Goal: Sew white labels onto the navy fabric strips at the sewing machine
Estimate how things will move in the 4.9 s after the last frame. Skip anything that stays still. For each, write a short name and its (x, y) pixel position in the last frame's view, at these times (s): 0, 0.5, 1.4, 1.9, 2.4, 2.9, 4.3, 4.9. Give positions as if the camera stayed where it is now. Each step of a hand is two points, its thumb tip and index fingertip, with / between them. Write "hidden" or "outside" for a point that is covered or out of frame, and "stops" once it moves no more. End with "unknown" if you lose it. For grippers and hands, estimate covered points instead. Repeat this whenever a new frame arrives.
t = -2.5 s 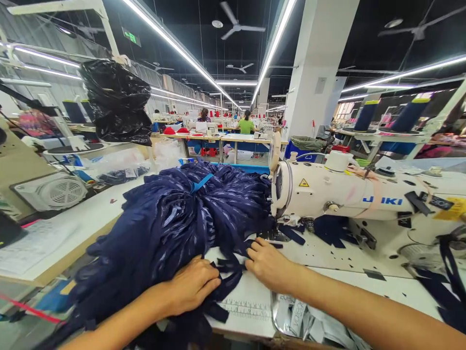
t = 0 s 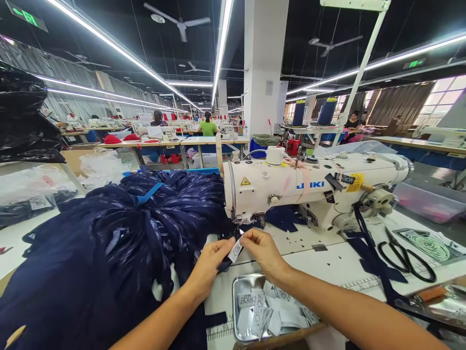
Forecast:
navy fabric strip: (226, 260) (229, 261) (240, 240) (238, 249) (238, 248) (238, 246) (240, 247) (235, 250)
short navy fabric piece: hidden hidden (271, 215) (252, 244) (246, 248) (241, 247) (243, 247) (238, 246)
left hand: (241, 242)/(240, 256) (243, 248)/(239, 251) (239, 247)/(238, 252) (236, 253)/(234, 256) (236, 255)/(234, 258) (235, 253)/(233, 259) (234, 253)/(235, 257) (230, 259)/(229, 263)
right hand: (238, 239)/(243, 243) (240, 241)/(244, 244) (277, 216)/(276, 219) (257, 234)/(256, 232) (248, 246)/(250, 250) (245, 243)/(246, 248) (244, 244)/(241, 249) (251, 253)/(242, 253)

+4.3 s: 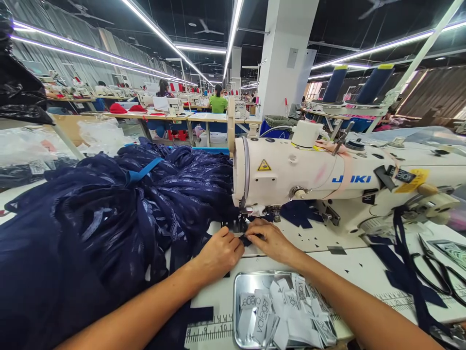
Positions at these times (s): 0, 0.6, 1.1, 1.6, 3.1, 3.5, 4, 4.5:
navy fabric strip: (244, 239) (239, 242) (243, 225) stops
short navy fabric piece: (248, 240) (241, 238) (245, 227) stops
left hand: (237, 246)/(237, 249) (232, 252)/(230, 256) (243, 242)/(248, 244) (241, 241)/(247, 241) (235, 235)/(244, 230) (235, 231)/(243, 232) (240, 230)/(245, 233) (239, 230)/(243, 233)
right hand: (249, 236)/(244, 241) (255, 247)/(245, 245) (259, 232)/(246, 228) (259, 230)/(246, 226) (250, 238)/(243, 228) (254, 233)/(245, 231) stops

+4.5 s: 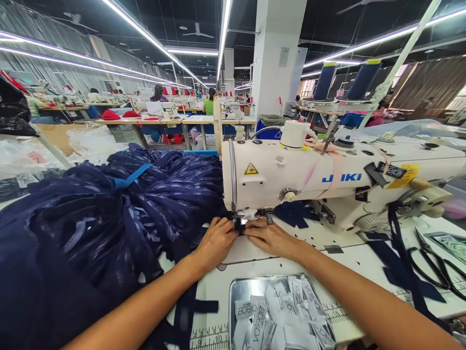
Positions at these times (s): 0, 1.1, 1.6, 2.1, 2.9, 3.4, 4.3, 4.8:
navy fabric strip: hidden hidden hidden hidden hidden hidden (201, 285) (233, 289)
left hand: (234, 235)/(239, 238) (224, 236)/(237, 238) (221, 229)/(235, 231) (220, 228)/(225, 226) (226, 224)/(231, 222) (226, 222)/(231, 221) (184, 284)/(201, 275) (209, 274)/(217, 279)
right hand: (250, 237)/(241, 235) (249, 240)/(241, 236) (248, 240)/(242, 227) (248, 246)/(251, 231) (263, 243)/(256, 250) (259, 246)/(251, 250) (264, 228)/(260, 231) (281, 239)/(280, 244)

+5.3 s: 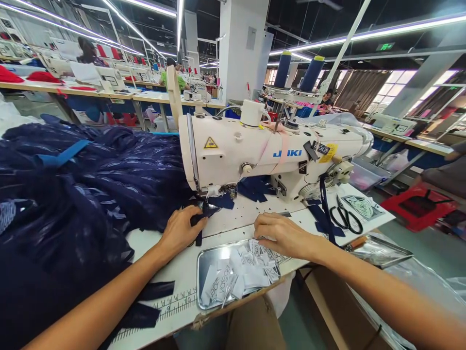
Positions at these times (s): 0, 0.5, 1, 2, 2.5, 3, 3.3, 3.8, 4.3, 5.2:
navy fabric strip: (199, 224) (201, 223) (187, 239) (185, 235) (196, 227) (210, 205) (205, 212) (204, 221) (205, 225) (205, 225)
white label: hidden (257, 237) (196, 225) (197, 227) (201, 223) hidden hidden hidden hidden (203, 220)
short navy fabric piece: hidden hidden hidden hidden hidden (250, 186) (243, 186) (227, 211) (215, 221) (210, 225)
left hand: (206, 217)/(204, 221) (208, 222)/(207, 227) (203, 220)/(201, 226) (205, 224)/(203, 228) (207, 225)/(204, 228) (200, 211)/(205, 218) (202, 224)/(200, 229) (202, 228)/(199, 233) stops
right hand: (260, 243)/(259, 243) (265, 228)/(265, 234) (205, 215)/(212, 221) (203, 217)/(209, 222) (205, 222)/(210, 225) (260, 184)/(257, 178) (250, 191)/(247, 192) (228, 220)/(230, 217) (219, 215)/(219, 221) (212, 218)/(212, 227)

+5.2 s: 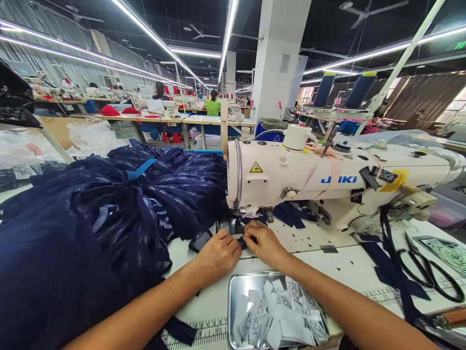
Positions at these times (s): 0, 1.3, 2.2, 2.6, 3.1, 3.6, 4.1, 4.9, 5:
navy fabric strip: (240, 242) (237, 225) (239, 224) (227, 227) (236, 226) (229, 231) (234, 228) stops
short navy fabric piece: (244, 243) (240, 227) (242, 226) (238, 227) stops
left hand: (238, 248)/(235, 253) (230, 246)/(240, 246) (237, 238)/(240, 241) (211, 227)/(222, 227) (227, 239)/(238, 235) (222, 247)/(224, 243) (217, 244)/(231, 234) (228, 249)/(238, 236) (228, 249)/(237, 236)
right hand: (246, 236)/(246, 245) (256, 235)/(241, 229) (255, 229)/(241, 223) (246, 244)/(240, 232) (249, 237)/(239, 233) (250, 237)/(241, 238) stops

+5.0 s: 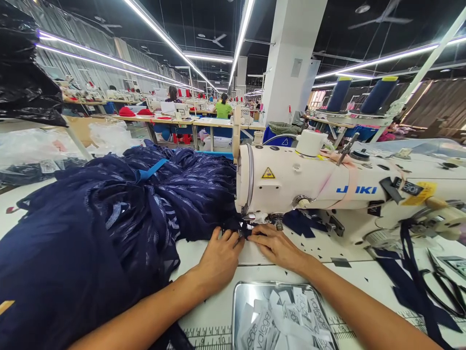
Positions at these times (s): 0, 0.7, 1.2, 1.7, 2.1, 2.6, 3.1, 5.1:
left hand: (234, 254)/(244, 241) (245, 237)/(244, 239) (236, 247)/(247, 243) (230, 247)/(246, 240) (229, 239)/(246, 234) (229, 233)/(231, 228) (234, 228)/(237, 226) unknown
right hand: (258, 242)/(246, 241) (258, 239)/(247, 241) (259, 243)/(247, 241) (258, 241)/(247, 238) (254, 243)/(247, 232) (252, 241)/(254, 226) (265, 241)/(260, 247) (265, 243)/(267, 240)

